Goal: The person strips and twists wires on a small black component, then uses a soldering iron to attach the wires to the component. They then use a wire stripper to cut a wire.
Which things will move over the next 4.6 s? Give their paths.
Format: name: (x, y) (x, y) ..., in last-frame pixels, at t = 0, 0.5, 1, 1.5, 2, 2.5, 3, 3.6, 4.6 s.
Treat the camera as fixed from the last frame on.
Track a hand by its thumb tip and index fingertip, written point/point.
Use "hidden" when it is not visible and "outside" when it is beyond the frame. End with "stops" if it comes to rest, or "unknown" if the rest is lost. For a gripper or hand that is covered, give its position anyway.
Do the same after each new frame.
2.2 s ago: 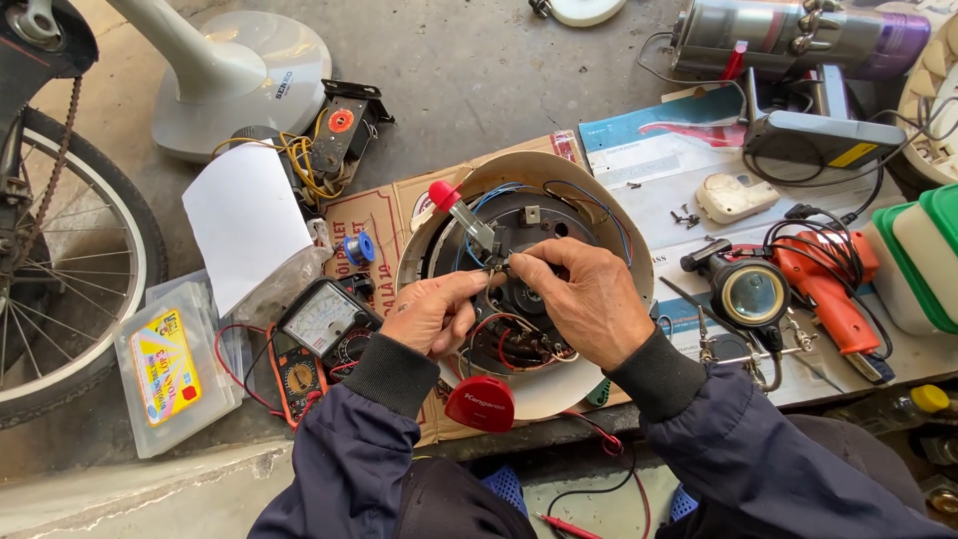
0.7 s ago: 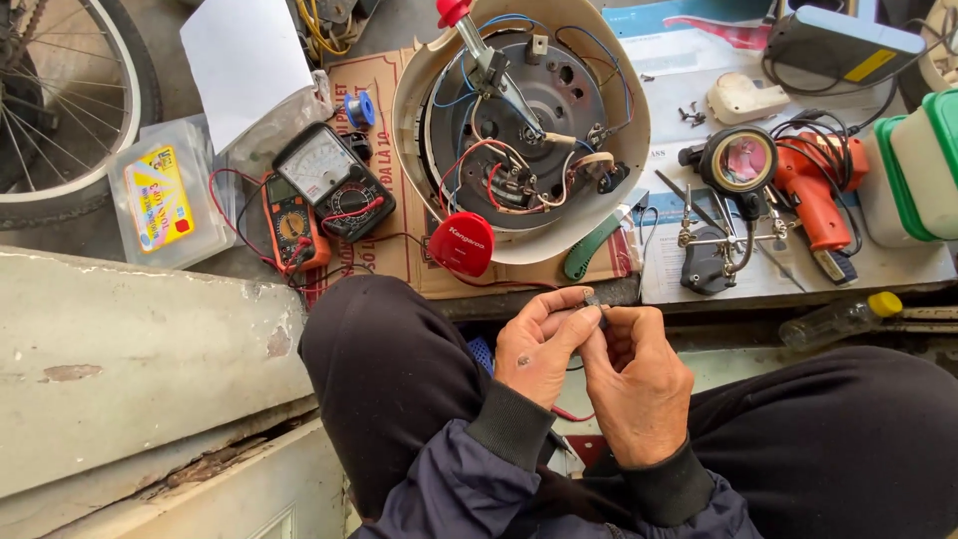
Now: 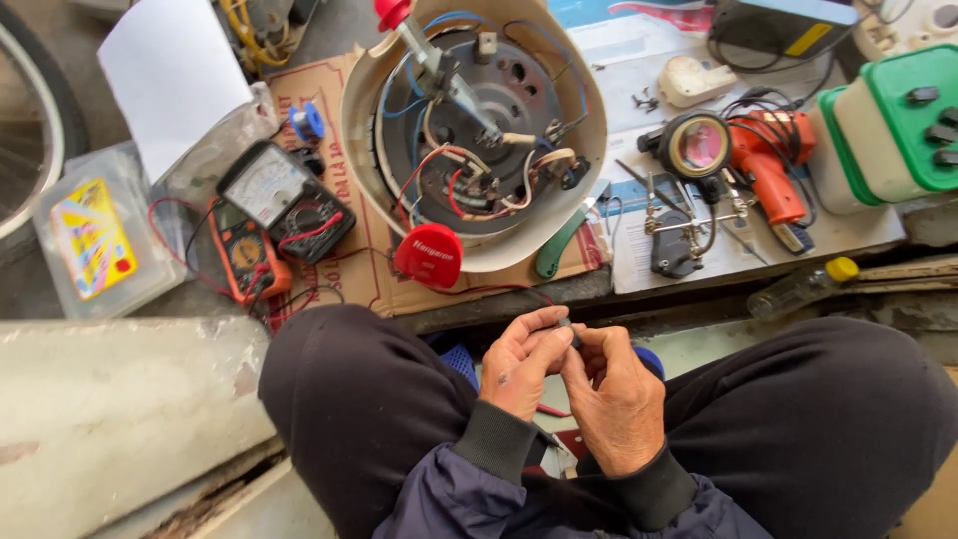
small black microswitch: (570, 332) (589, 353) (656, 275) (677, 376) (664, 388) hidden hidden hidden hidden
left hand: (557, 338)/(560, 316) (569, 328)/(579, 335) (647, 282)/(650, 254) (682, 353)/(677, 350) (673, 369)/(668, 368) (583, 380)/(584, 364) (629, 391)/(619, 387) (685, 418)/(677, 399) (653, 395)/(652, 383)
right hand: (568, 358)/(581, 341) (602, 369)/(612, 358) (728, 448)/(773, 428) outside outside outside outside outside outside

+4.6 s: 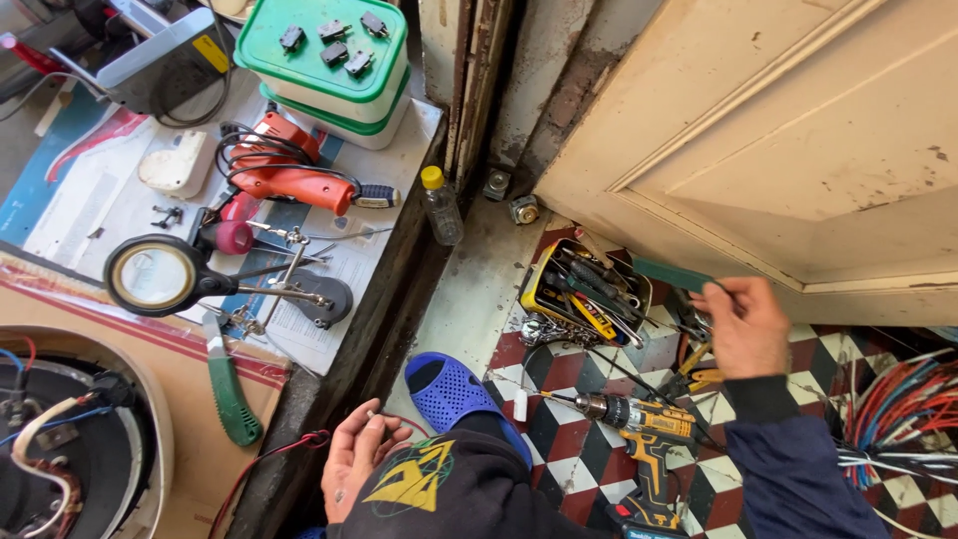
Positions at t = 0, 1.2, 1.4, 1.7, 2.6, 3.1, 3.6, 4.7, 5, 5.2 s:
slim green drill bit case: (671, 275) (453, 391) (459, 379) (449, 390) (439, 409) (442, 401) (439, 397) (430, 407) stops
green case cap: hidden hidden hidden hidden (544, 443) (547, 445) (565, 418) (582, 429) (576, 430) (574, 429)
left hand: (375, 424)/(377, 406) (403, 391)/(417, 372) (373, 390)/(404, 377) (383, 390)/(416, 373) (399, 402)/(438, 385) (407, 401)/(439, 379) (410, 401)/(436, 375) (410, 400)/(440, 371) stops
right hand: (709, 295)/(719, 293) (515, 394)/(501, 380) (520, 393)/(511, 378) (507, 410)/(501, 394) (517, 465)/(510, 424) (546, 414)/(509, 419) (531, 411)/(527, 413) (550, 418)/(539, 417) (545, 420)/(535, 420) (542, 420)/(532, 420)

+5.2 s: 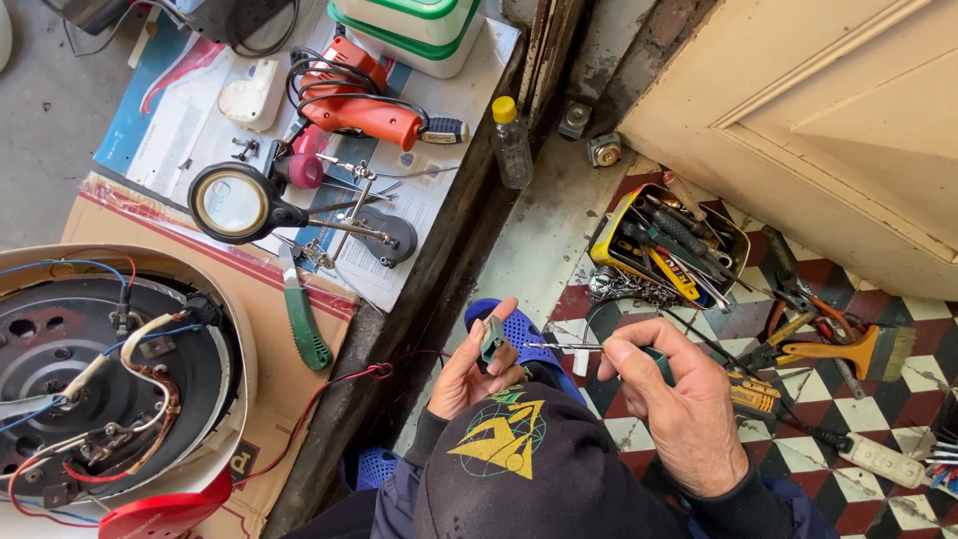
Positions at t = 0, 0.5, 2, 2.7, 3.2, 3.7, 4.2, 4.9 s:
slim green drill bit case: (491, 340) (493, 338) (371, 378) (351, 390) (337, 323) (299, 279) (300, 285) (320, 295)
green case cap: (657, 364) (656, 359) (411, 297) hidden hidden hidden hidden hidden
helping-hands stand with magnifier: (302, 219) (302, 219) (302, 219) (306, 238) (259, 184) stops
thin metal drill bit: (564, 346) (568, 334) (366, 297) (346, 297) stops
left hand: (475, 327)/(513, 302) (475, 328)/(509, 302) (347, 408)/(356, 381) (329, 421)/(337, 397) (314, 350)/(322, 347) (294, 288)/(272, 271) (282, 292)/(263, 274) (288, 318)/(285, 303)
right hand: (623, 352)/(609, 352) (620, 348)/(613, 339) (386, 308)/(388, 303) (363, 255)/(374, 237) (369, 219)/(365, 187) (370, 264)/(359, 247) (368, 260)/(361, 246) (346, 261)/(349, 265)

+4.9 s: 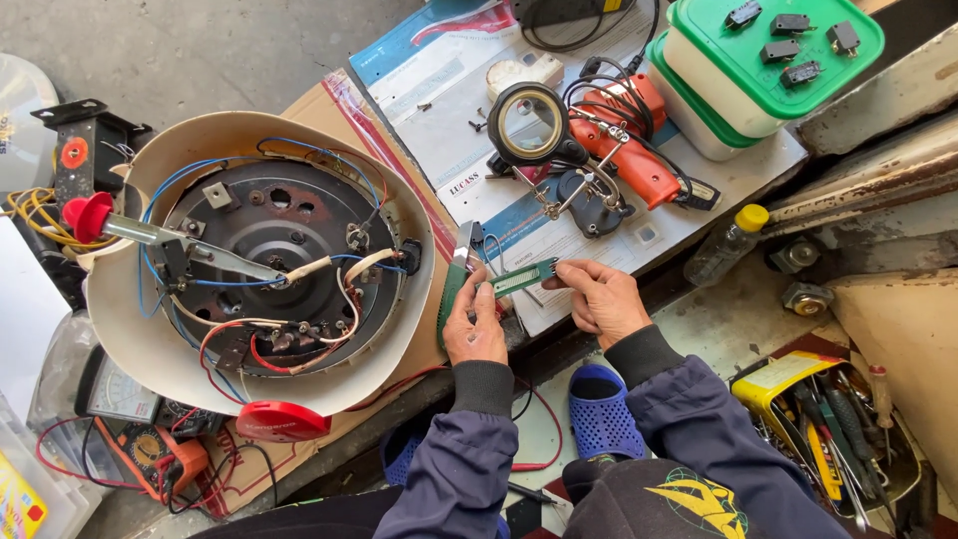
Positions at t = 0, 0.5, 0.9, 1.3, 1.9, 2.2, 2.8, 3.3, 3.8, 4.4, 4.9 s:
slim green drill bit case: (519, 279) (500, 289) (507, 297) (517, 296) (519, 311) (521, 311) (522, 254) (514, 263) (520, 270) (507, 348) (502, 349)
green case cap: hidden hidden hidden (588, 286) (601, 321) (604, 321) hidden hidden hidden hidden (616, 332)
short dark drill bit: hidden (569, 261) (566, 238) stops
left hand: (483, 283)/(480, 265) (466, 303)/(465, 289) (471, 306)/(469, 292) (478, 303)/(475, 284) (495, 309)/(503, 286) (492, 310)/(499, 288) (501, 247)/(497, 218) (479, 256)/(472, 232) (474, 272)/(474, 256) (465, 358)/(470, 337) (460, 358)/(462, 337)
right hand: (565, 265)/(559, 268) (598, 248)/(591, 253) (576, 262)/(573, 259) (559, 280)/(558, 280) (551, 298)/(550, 299) (556, 301)/(555, 305) (601, 261)/(599, 264) (591, 258)/(588, 259) (567, 265)/(571, 255) (555, 264)/(552, 254) (571, 328)/(570, 325)

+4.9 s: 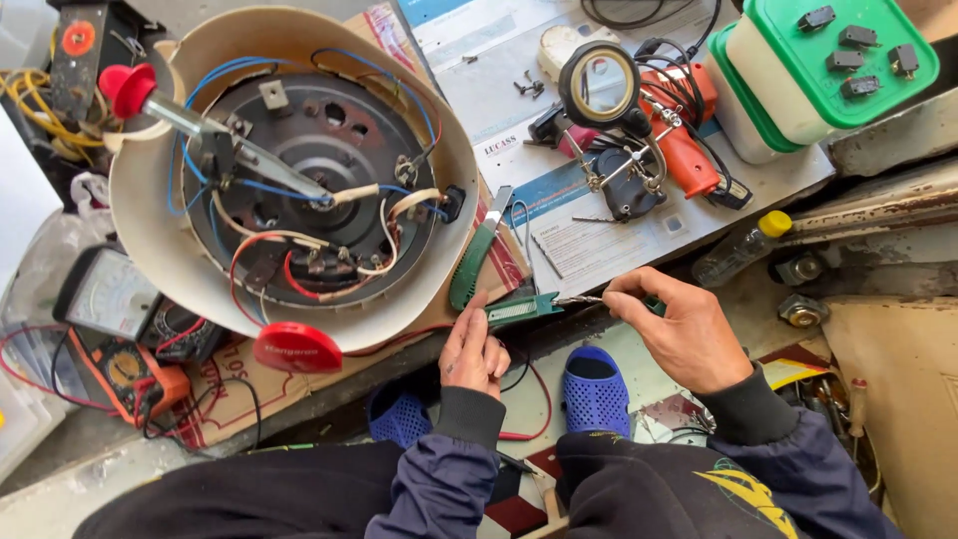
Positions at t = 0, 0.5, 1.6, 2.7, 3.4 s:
slim green drill bit case: (521, 310) (534, 315) (578, 328) (544, 283) (641, 357)
green case cap: (653, 305) (652, 334) (673, 370) (635, 272) (778, 517)
left hand: (479, 312)/(480, 292) (487, 319)/(489, 298) (534, 328)/(536, 308) (510, 305)/(517, 298) (606, 352)/(614, 334)
right hand: (608, 295)/(605, 292) (599, 327)/(598, 320) (663, 338)/(648, 309) (624, 267)/(630, 261) (790, 485)/(776, 467)

